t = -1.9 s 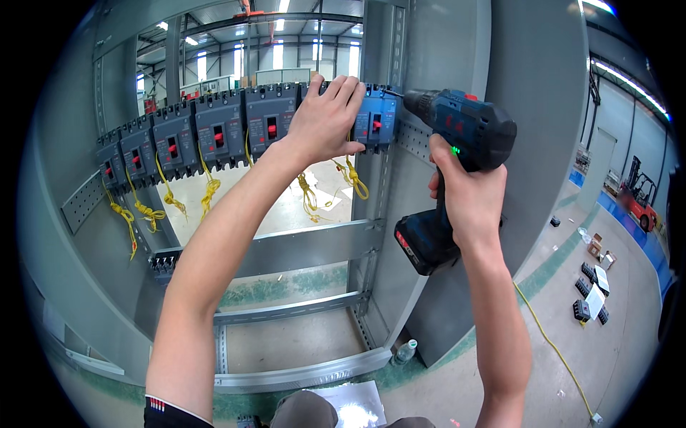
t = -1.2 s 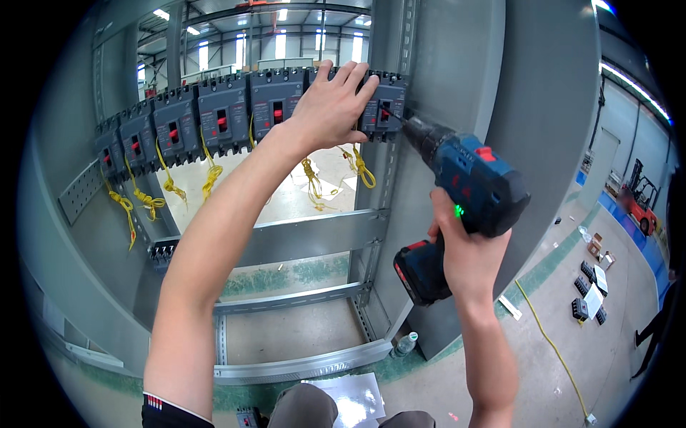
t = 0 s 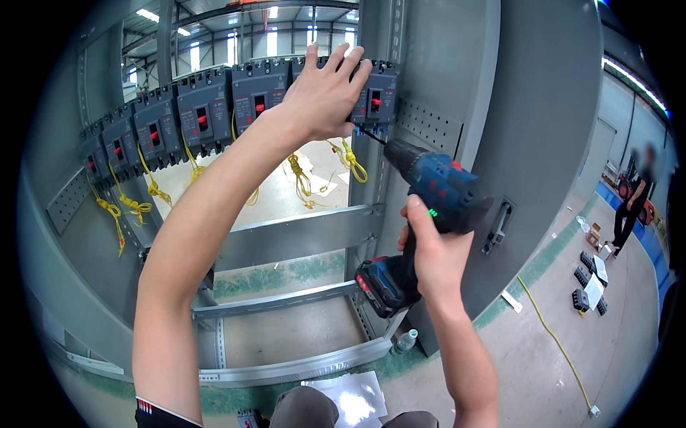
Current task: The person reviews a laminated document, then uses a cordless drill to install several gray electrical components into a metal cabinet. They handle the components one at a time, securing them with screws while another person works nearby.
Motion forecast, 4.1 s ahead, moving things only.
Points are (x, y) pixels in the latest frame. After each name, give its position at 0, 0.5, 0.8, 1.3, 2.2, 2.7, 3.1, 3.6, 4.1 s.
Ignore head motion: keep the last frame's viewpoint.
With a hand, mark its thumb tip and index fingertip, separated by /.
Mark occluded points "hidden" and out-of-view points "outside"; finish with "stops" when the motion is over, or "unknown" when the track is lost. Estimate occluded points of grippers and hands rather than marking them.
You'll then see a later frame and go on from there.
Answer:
blue and black cordless drill: (437, 193) (430, 193) (427, 198) (423, 195) (425, 198) (435, 193) (428, 201) (474, 382) (449, 426)
gray circuit breaker with yellow wire: (374, 94) (375, 95) (376, 95) (375, 93) (375, 93) (376, 95) (379, 99) (385, 280) (417, 400)
left hand: (344, 116)/(367, 61) (349, 117)/(373, 60) (350, 117)/(377, 61) (348, 117)/(376, 62) (350, 119)/(374, 61) (349, 119)/(374, 61) (354, 124)/(382, 68) (372, 312)/(383, 259) (410, 416)/(410, 391)
right hand: (411, 202)/(416, 200) (401, 209)/(404, 203) (399, 211)/(405, 204) (401, 206)/(407, 202) (400, 209)/(406, 208) (406, 203)/(410, 201) (403, 212)/(408, 208) (439, 412)/(458, 378) outside

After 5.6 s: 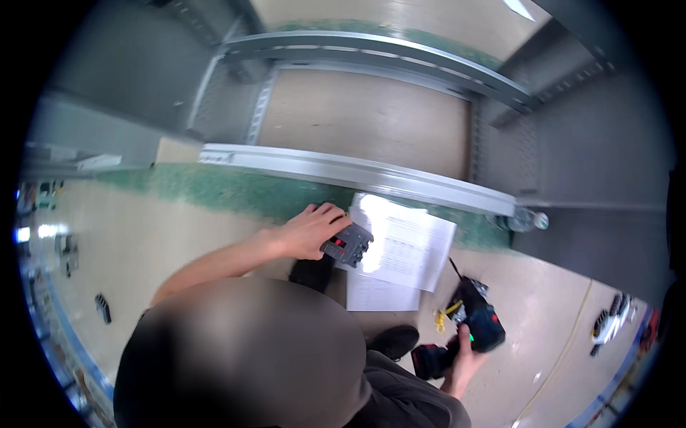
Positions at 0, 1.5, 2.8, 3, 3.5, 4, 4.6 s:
blue and black cordless drill: (480, 321) (458, 318) (445, 326) (444, 333) (456, 338) (528, 389) hidden
gray circuit breaker with yellow wire: (345, 243) (422, 258) (407, 252) (404, 253) (412, 252) (636, 298) hidden
left hand: (322, 250)/(347, 222) (398, 274)/(424, 234) (382, 269)/(400, 229) (377, 274)/(398, 236) (383, 271)/(410, 244) (515, 264)/(588, 249) unknown
right hand: (465, 325)/(468, 326) (442, 315)/(445, 313) (443, 330)/(435, 317) (443, 334)/(436, 323) (450, 342)/(441, 334) (507, 402)/(512, 379) unknown

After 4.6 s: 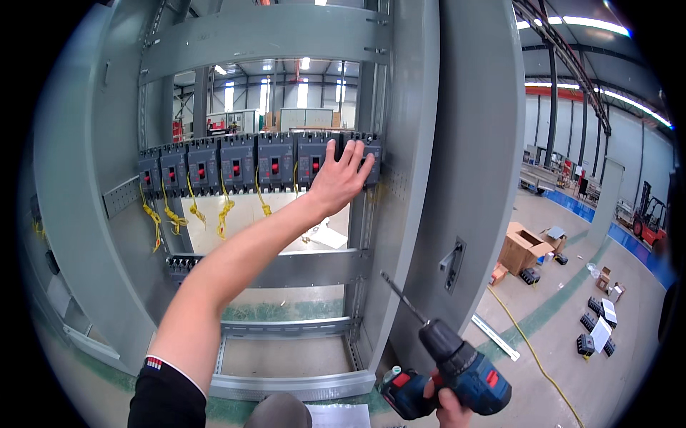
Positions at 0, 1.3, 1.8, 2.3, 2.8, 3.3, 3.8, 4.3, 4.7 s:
blue and black cordless drill: (469, 374) (422, 174) (416, 172) (413, 164) (412, 163) (414, 166) (414, 156) (410, 160) (406, 157)
right hand: (435, 396)/(437, 376) (396, 188)/(401, 186) (391, 186)/(394, 185) (390, 178)/(391, 183) (388, 180)/(392, 180) (389, 183)/(393, 183) (390, 174)/(394, 175) stops

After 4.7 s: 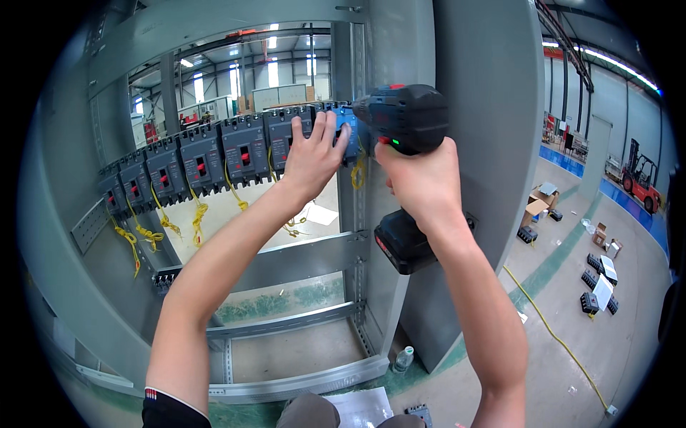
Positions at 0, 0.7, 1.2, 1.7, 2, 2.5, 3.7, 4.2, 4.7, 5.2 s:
blue and black cordless drill: (404, 124) (403, 128) (407, 125) (403, 131) (401, 127) (406, 121) (397, 155) (407, 126) (406, 128) (409, 122)
left hand: (328, 150)/(344, 124) (325, 153)/(341, 126) (326, 151)/(341, 126) (327, 154)/(343, 129) (327, 152)/(341, 128) (325, 150)/(342, 125) (332, 164)/(341, 142) (330, 149)/(341, 124) (328, 151)/(342, 126) (325, 155)/(339, 128)
right hand: (385, 148)/(387, 148) (383, 154)/(384, 152) (386, 150)/(386, 150) (384, 153)/(385, 152) (384, 151)/(385, 150) (386, 146)/(387, 147) (383, 172)/(385, 177) (387, 149)/(389, 149) (389, 152)/(388, 155) (388, 149)/(389, 149)

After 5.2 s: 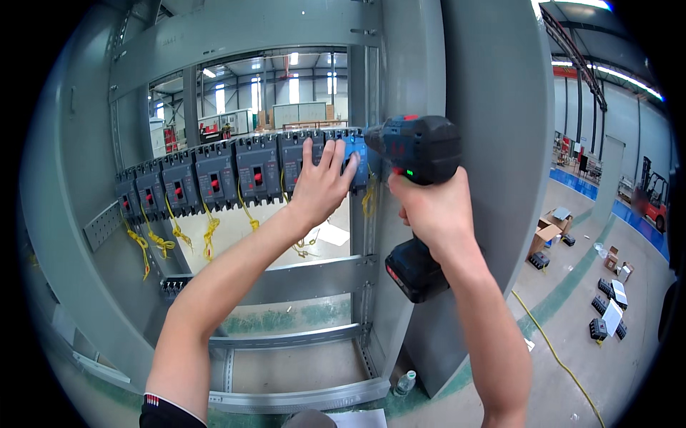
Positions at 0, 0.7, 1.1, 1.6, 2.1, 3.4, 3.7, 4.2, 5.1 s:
blue and black cordless drill: (418, 153) (416, 159) (425, 154) (417, 152) (413, 147) (399, 255) (401, 257) (395, 254) (398, 244)
left hand: (338, 180)/(352, 154) (342, 177)/(358, 154) (339, 179)/(355, 155) (339, 179)/(354, 155) (335, 182)/(356, 152) (325, 194)/(341, 150) stops
right hand: (396, 180)/(397, 179) (398, 184)/(401, 184) (404, 181)/(406, 179) (402, 178)/(404, 180) (396, 175)/(399, 176) (373, 270)/(383, 261) (374, 269)/(382, 263) (369, 273)/(377, 267) (373, 263)/(380, 252)

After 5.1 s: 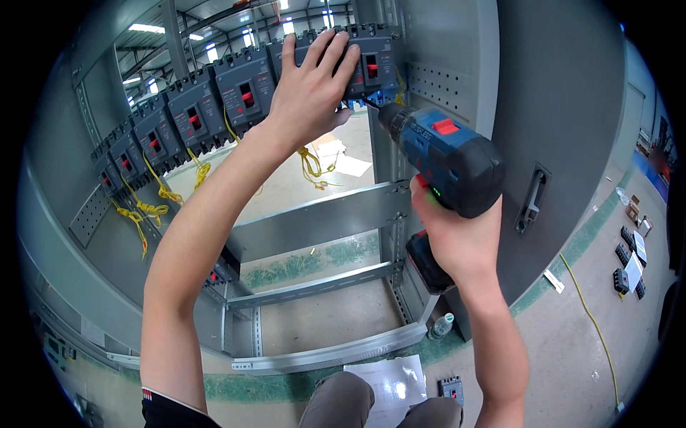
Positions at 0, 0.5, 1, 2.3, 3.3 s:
blue and black cordless drill: (450, 160) (456, 151) (437, 155) (473, 107) (477, 43)
right hand: (419, 188)/(425, 172) (420, 179)/(423, 174) (422, 182)/(429, 171) (431, 114)/(441, 108) (436, 71)/(443, 72)

